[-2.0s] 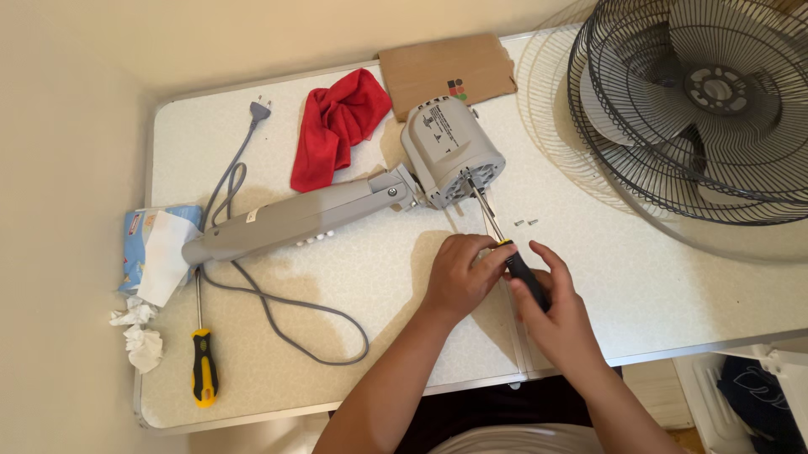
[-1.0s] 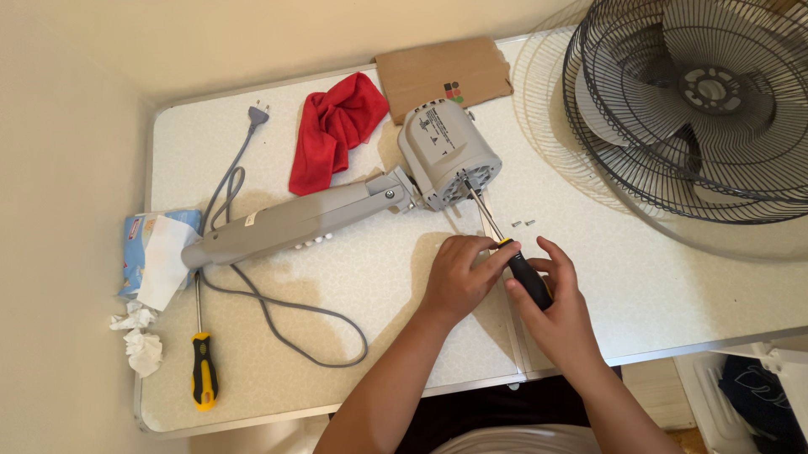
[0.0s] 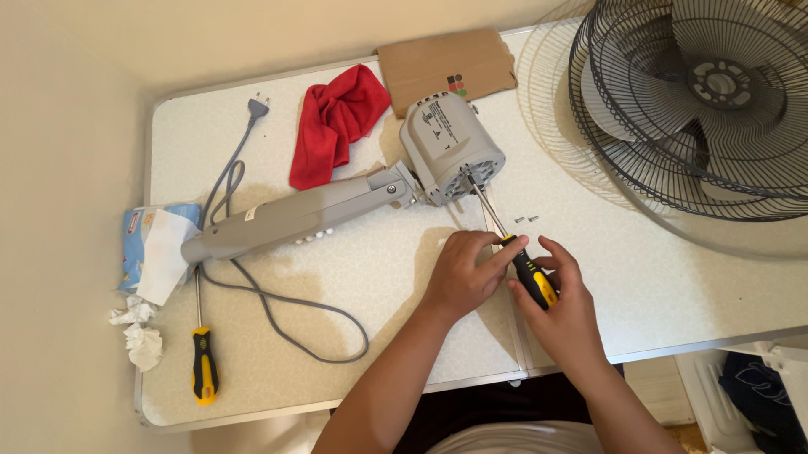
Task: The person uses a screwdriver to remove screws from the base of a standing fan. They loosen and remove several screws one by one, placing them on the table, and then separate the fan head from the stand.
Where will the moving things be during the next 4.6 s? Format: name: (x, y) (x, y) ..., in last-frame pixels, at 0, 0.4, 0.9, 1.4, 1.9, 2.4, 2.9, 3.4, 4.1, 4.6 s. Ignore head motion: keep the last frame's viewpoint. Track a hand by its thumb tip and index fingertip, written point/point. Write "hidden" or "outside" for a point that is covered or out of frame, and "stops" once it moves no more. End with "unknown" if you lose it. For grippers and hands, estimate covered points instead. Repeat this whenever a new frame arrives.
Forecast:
right hand: (512, 287)/(543, 239) (522, 282)/(537, 244) (506, 286)/(537, 238) (512, 287)/(540, 240) (508, 288)/(538, 243) (519, 282)/(530, 249) (515, 290)/(554, 243) (514, 293)/(539, 250) (521, 284)/(547, 244) (513, 295)/(546, 242)

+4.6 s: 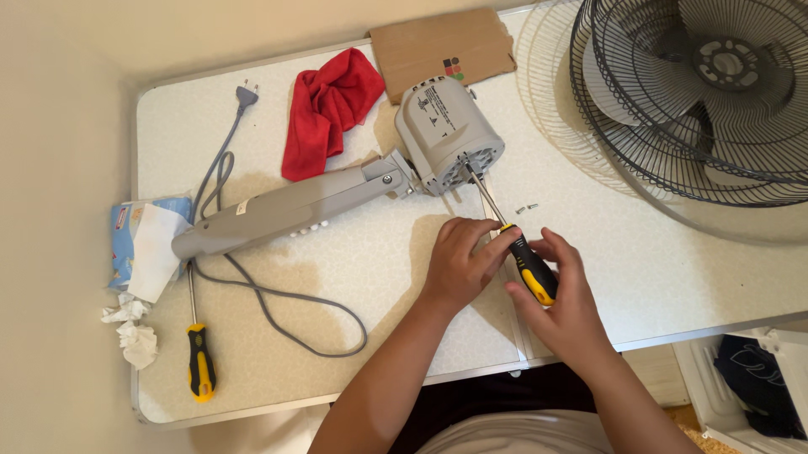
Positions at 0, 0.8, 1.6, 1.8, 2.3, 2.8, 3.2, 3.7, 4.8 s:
left hand: (505, 247)/(517, 230) (501, 249)/(522, 230) (502, 255)/(525, 235) (500, 250)/(520, 234) (504, 255)/(522, 232) (504, 250)/(512, 232) (504, 257)/(517, 236) (509, 263)/(531, 237) (504, 255)/(518, 238)
right hand: (513, 288)/(546, 233) (518, 280)/(547, 231) (519, 275)/(539, 242) (517, 279)/(531, 243) (510, 279)/(541, 234) (515, 276)/(537, 235) (509, 284)/(542, 234) (518, 282)/(548, 237) (525, 276)/(551, 234)

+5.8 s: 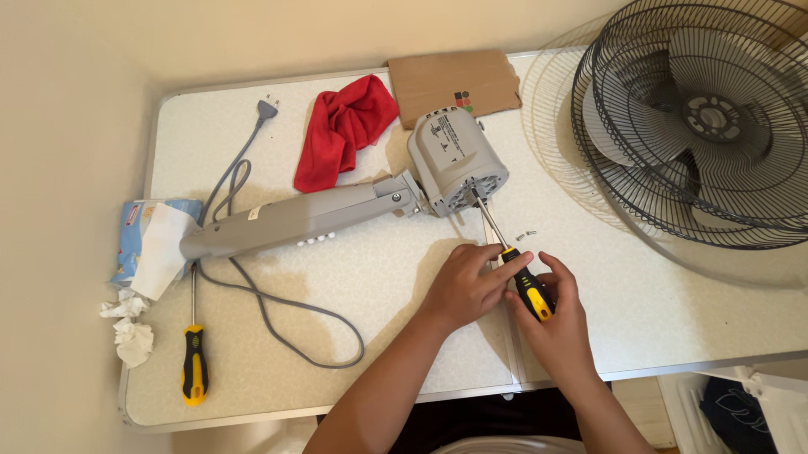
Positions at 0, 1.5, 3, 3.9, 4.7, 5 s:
left hand: (506, 283)/(528, 257) (506, 274)/(524, 255) (503, 271)/(501, 253) (500, 271)/(498, 255) (498, 266)/(514, 250) (497, 269)/(509, 248)
right hand: (511, 298)/(543, 256) (510, 300)/(549, 254) (517, 288)/(528, 252) (518, 282)/(519, 255) (515, 279)/(521, 252) (509, 291)/(523, 256)

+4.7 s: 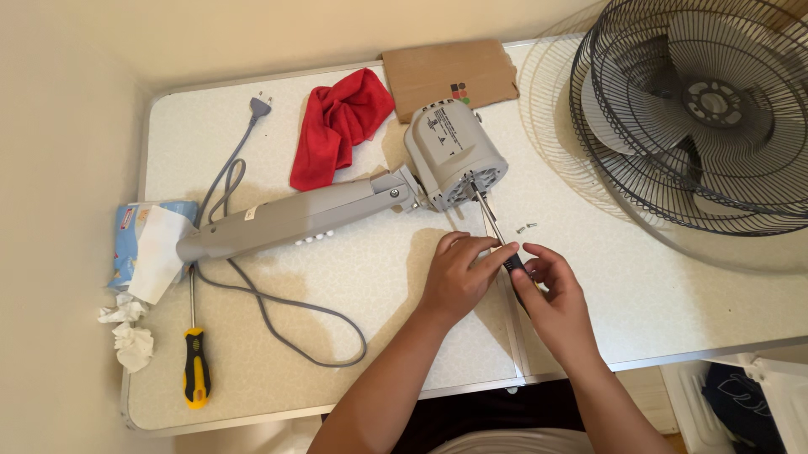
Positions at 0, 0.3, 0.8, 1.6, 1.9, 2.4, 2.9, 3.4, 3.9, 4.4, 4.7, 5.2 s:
black and yellow screwdriver: (506, 250) (504, 249) (509, 248) (509, 250) (508, 249) (501, 250) (498, 251) (509, 250) (556, 238) stops
left hand: (499, 261)/(515, 245) (498, 264)/(510, 243) (501, 263)/(512, 246) (505, 264)/(516, 245) (501, 265)/(518, 245) (498, 263)/(506, 242) (497, 264)/(501, 247) (489, 257)/(498, 242) (477, 244)/(479, 232) (464, 240)/(458, 226) (451, 236)/(436, 209) (449, 234)/(439, 200)
right hand: (517, 274)/(522, 246) (511, 286)/(524, 249) (538, 274)/(526, 254) (517, 284)/(532, 242) (507, 288)/(532, 244) (506, 289)/(523, 251) (519, 278)/(517, 254) (516, 280)/(535, 247) (558, 266)/(575, 239) (552, 260)/(569, 238) (553, 254)/(570, 233) (477, 212)/(487, 196)

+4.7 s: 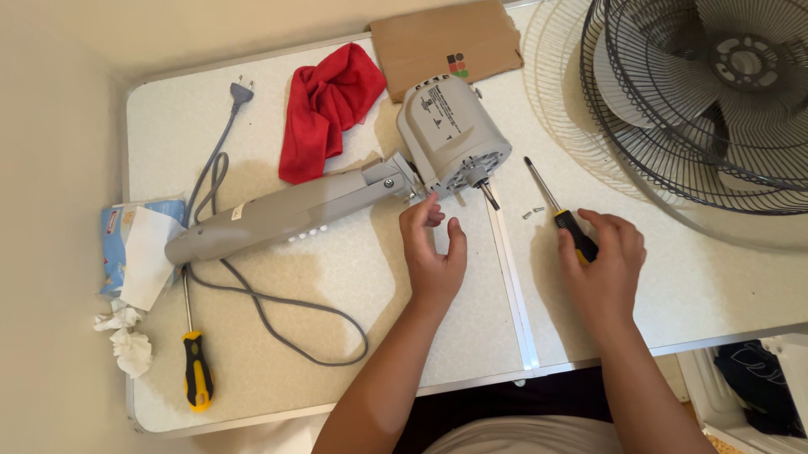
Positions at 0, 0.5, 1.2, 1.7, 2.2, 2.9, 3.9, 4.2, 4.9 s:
right hand: (563, 236)/(582, 214) (479, 196)/(489, 179) (469, 181)/(480, 172) stops

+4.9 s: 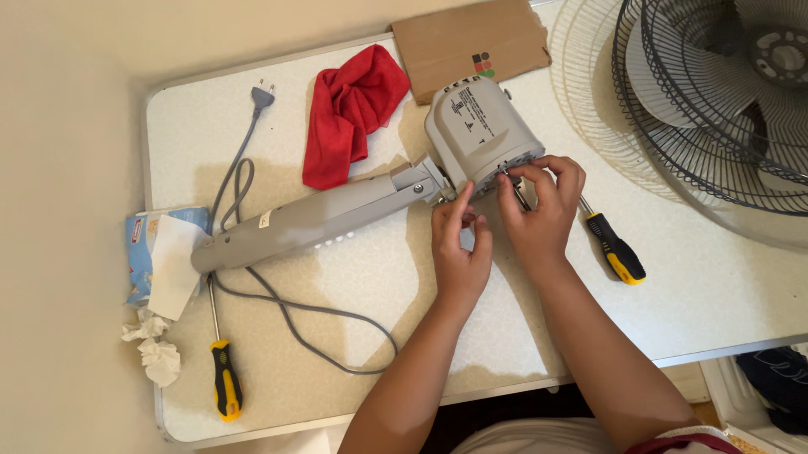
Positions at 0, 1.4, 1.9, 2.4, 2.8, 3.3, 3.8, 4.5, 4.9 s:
black and yellow screwdriver: (593, 218) (593, 218) (593, 218) (606, 234) (557, 255) (540, 254) (542, 250) stops
small metal screw: (504, 170) (574, 217) stops
left hand: (480, 222)/(470, 184) (484, 223)/(471, 184) (481, 222)/(469, 183) (484, 224)/(463, 188) (454, 224)/(450, 200) (467, 227)/(470, 198) (468, 227)/(467, 187) stops
right hand: (502, 180)/(514, 174) (578, 226)/(586, 218) (603, 246)/(623, 214) (601, 261)/(619, 239) (562, 284)/(571, 249) (550, 282)/(549, 248) (551, 275)/(549, 242) (548, 272)/(547, 240) (547, 270)/(547, 239)

